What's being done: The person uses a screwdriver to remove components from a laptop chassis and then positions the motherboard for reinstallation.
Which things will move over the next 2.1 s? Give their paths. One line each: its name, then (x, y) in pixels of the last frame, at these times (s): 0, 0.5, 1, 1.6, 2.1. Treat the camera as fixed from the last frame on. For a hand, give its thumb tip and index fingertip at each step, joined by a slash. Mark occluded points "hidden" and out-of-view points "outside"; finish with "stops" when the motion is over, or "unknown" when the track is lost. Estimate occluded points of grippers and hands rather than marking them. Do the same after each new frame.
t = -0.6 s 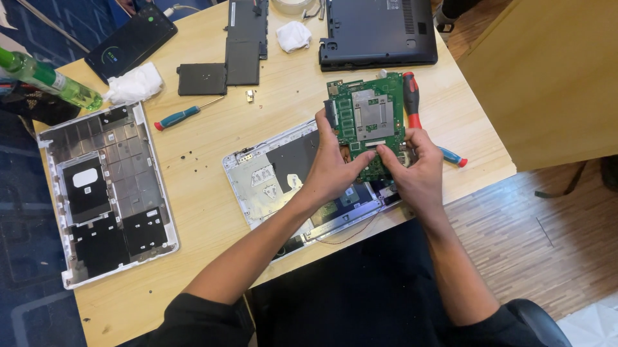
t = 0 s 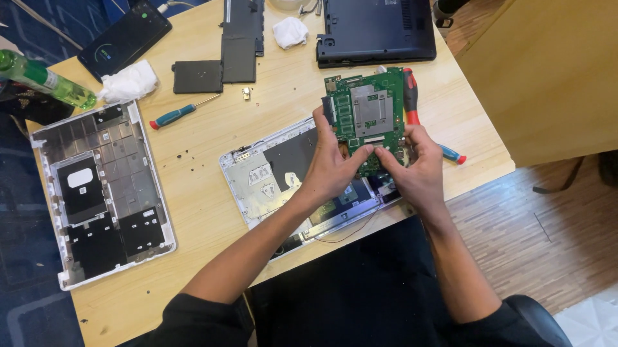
green laptop motherboard: (369, 120) (369, 118) (368, 119) (370, 137) (369, 145)
left hand: (368, 149)/(331, 108) (369, 147)/(333, 106) (361, 130)/(331, 104) (357, 147)/(328, 103) (360, 150)/(335, 110)
right hand: (371, 148)/(386, 139) (369, 142)/(385, 139) (384, 140)/(394, 124) (392, 148)/(395, 125) (392, 156)/(394, 135)

